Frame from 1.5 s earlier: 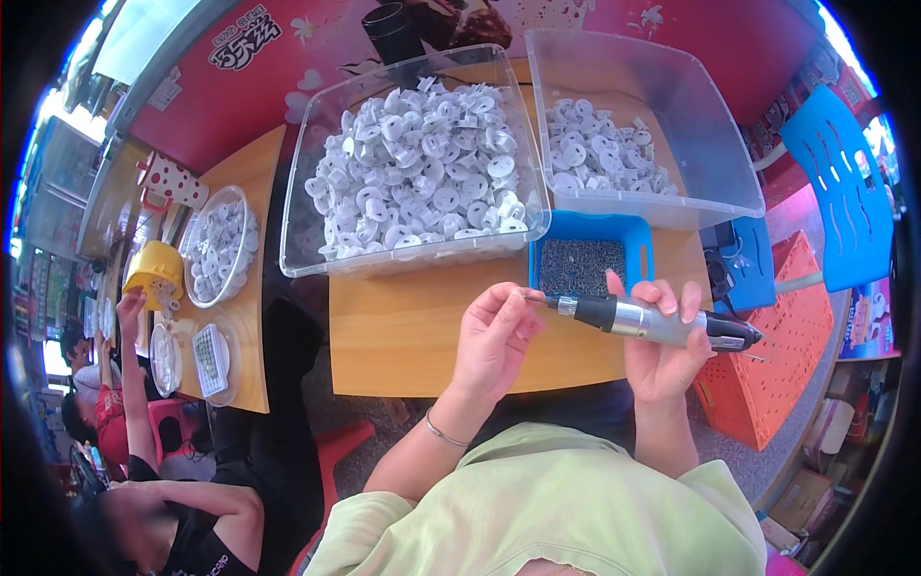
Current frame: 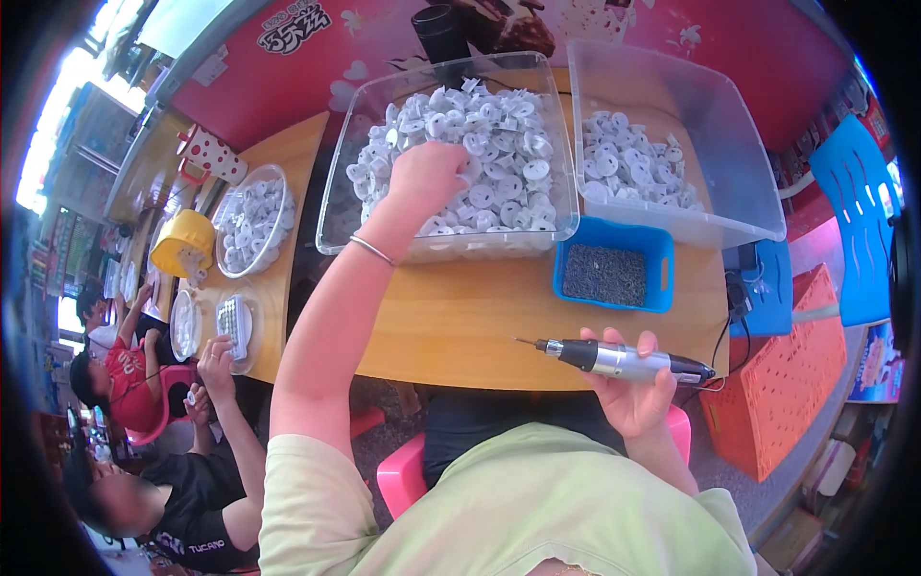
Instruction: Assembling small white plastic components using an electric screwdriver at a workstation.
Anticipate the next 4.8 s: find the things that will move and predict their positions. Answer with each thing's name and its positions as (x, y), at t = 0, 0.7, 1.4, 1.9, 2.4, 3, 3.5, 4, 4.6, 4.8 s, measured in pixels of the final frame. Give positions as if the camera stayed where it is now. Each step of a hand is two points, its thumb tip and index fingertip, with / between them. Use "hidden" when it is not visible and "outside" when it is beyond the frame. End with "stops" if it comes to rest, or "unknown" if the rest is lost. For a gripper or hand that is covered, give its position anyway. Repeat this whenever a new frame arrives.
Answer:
silver and black electric screwdriver: (627, 361) (641, 341) (637, 341) (634, 340) (630, 339) (626, 335) (618, 304) (618, 297) (601, 298) (602, 298)
round white plastic component: hidden (485, 300) (506, 275) (509, 276) (509, 278) (508, 277) (509, 259) (500, 261) (489, 263) (490, 264)
small dark screw: (521, 340) (531, 304) (522, 295) (519, 295) (517, 294) (517, 291) (516, 271) (514, 268) (497, 273) (499, 274)
left hand: (464, 184)/(460, 171) (473, 292)/(486, 276) (488, 269)/(500, 250) (488, 267)/(501, 246) (488, 269)/(501, 248) (491, 271)/(502, 249) (500, 256)/(504, 236) unknown
right hand: (671, 366)/(649, 349) (692, 357)/(670, 335) (682, 372)/(662, 335) unknown

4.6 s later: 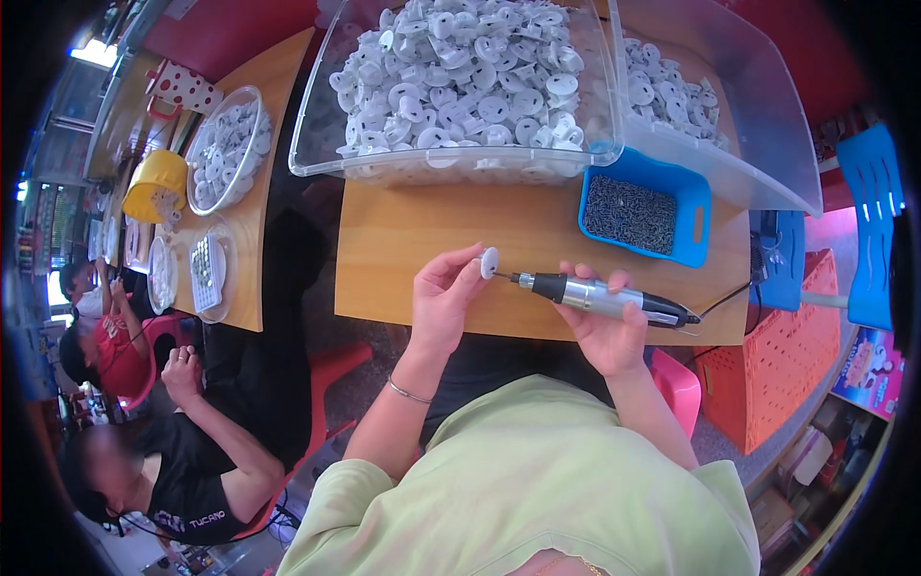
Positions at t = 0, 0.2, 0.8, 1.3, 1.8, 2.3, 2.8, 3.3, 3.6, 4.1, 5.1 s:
silver and black electric screwdriver: (602, 298) (603, 298) (609, 302) (609, 305) (607, 314) (614, 315) (624, 309) (629, 307) (627, 304) (645, 296) (674, 305)
round white plastic component: (489, 264) (490, 264) (498, 265) (501, 264) (504, 269) (507, 271) (513, 278) (516, 279) (518, 283) (498, 268) (471, 301)
left hand: (481, 260)/(484, 243) (481, 259)/(486, 243) (487, 255)/(495, 246) (487, 257)/(499, 246) (496, 265)/(504, 249) (501, 269)/(507, 253) (506, 275)/(515, 260) (510, 279)/(519, 265) (511, 280)/(519, 265) (488, 263)/(500, 244) (474, 273)/(482, 282)
right hand: (634, 298)/(620, 287) (634, 299)/(620, 287) (646, 309)/(631, 291) (643, 314)/(630, 296) (613, 319)/(630, 313) (623, 320)/(634, 312) (654, 316)/(643, 302) (657, 311)/(647, 297) (657, 305)/(645, 293) (680, 303)/(668, 286) (710, 316)/(698, 299)

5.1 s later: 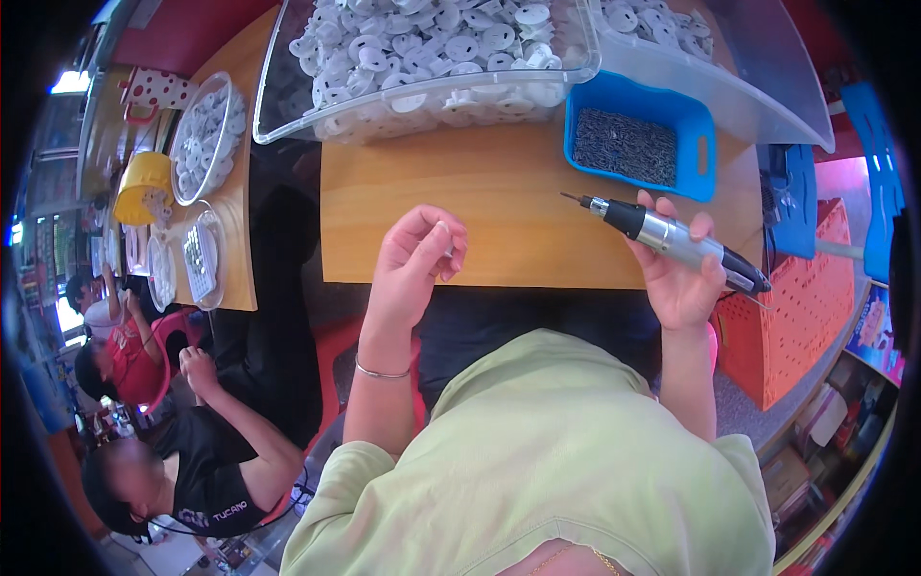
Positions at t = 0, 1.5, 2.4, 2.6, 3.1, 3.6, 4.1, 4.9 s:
silver and black electric screwdriver: (676, 240) (733, 214) (728, 165) (729, 164) (734, 170) (735, 171) (763, 193) (761, 200)
round white plastic component: (449, 252) hidden hidden hidden hidden hidden hidden (583, 150)
right hand: (718, 251)/(702, 234) (750, 226)/(751, 204) (716, 156)/(717, 144) (722, 154)/(721, 143) (732, 159)/(731, 144) (735, 159)/(733, 145) (793, 193)/(781, 178) (799, 205)/(782, 191)

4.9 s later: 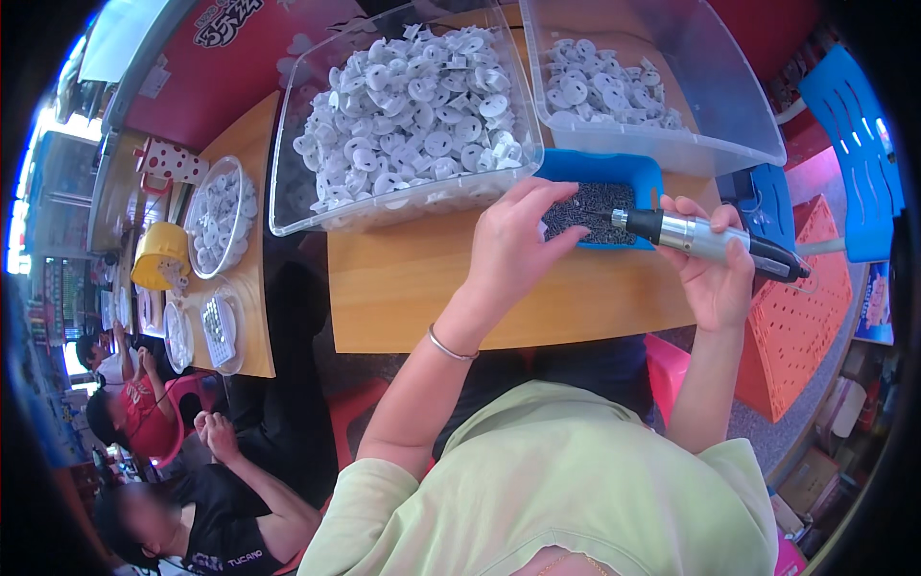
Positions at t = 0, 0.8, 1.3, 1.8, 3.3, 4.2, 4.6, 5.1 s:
silver and black electric screwdriver: (702, 239) (649, 284) (641, 293) (628, 304) (618, 319) (610, 320) (606, 321) (602, 319)
round white plastic component: (543, 228) (495, 293) hidden hidden (473, 286) (489, 304) stops
small dark screw: (590, 212) (527, 278) (522, 285) (520, 292) (494, 303) stops
left hand: (578, 221)/(574, 200) (531, 277)/(528, 270) (523, 284)/(518, 279) (520, 289)/(517, 286) (456, 279)/(478, 257) (474, 296)/(489, 287) stops
right hand: (739, 234)/(723, 225) (687, 287)/(671, 267) (672, 301)/(659, 277) (643, 323)/(641, 294) (656, 325)/(641, 304) unknown

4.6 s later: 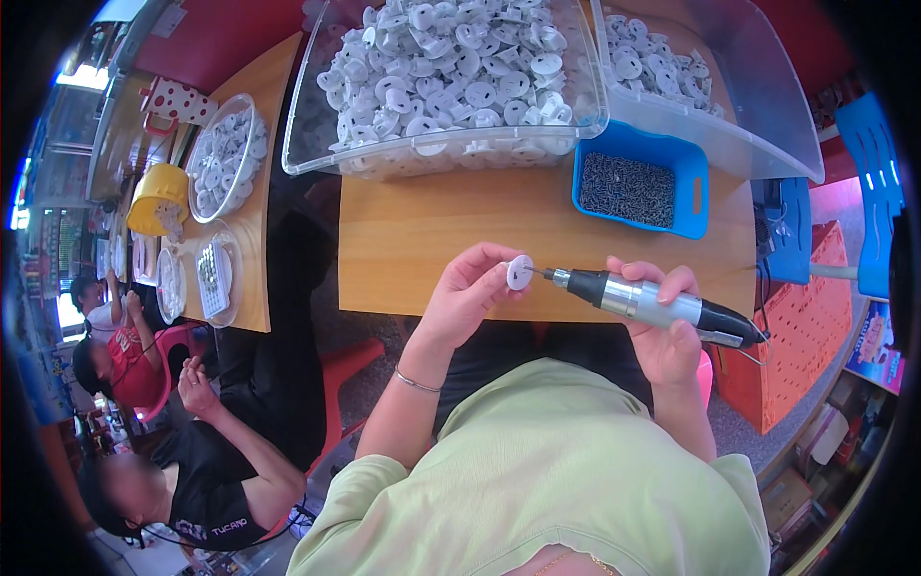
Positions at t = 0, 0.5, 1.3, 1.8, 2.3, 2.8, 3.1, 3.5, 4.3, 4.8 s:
silver and black electric screwdriver: (649, 304) (642, 301) (633, 297) (634, 290) (634, 289) (634, 288) (633, 288) (632, 285) (629, 284) (611, 286)
round white plastic component: (520, 272) (519, 272) (518, 270) (520, 268) (520, 268) (521, 269) (520, 271) (520, 270) (672, 40) hidden
left hand: (506, 262)/(521, 254) (505, 263)/(518, 254) (512, 263)/(522, 255) (517, 261)/(527, 254) (518, 261)/(527, 256) (518, 262)/(527, 257) (519, 262)/(526, 258) (518, 260)/(525, 257) (676, 46)/(676, 31) (521, 126)/(514, 108)

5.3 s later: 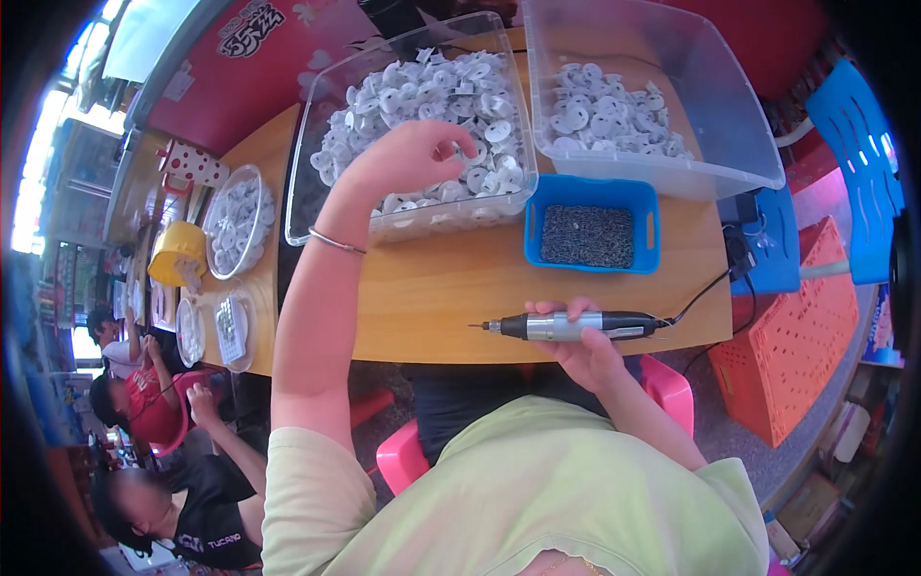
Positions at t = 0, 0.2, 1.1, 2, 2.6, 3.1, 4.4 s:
round white plastic component: hidden hidden hidden hidden (425, 318) (440, 331) (440, 335)
left hand: (461, 166)/(470, 156) (453, 138)/(471, 143) (566, 232)/(570, 231) (571, 230)/(572, 229) (459, 313)/(454, 308) (464, 325)/(463, 319) (462, 328)/(461, 324)

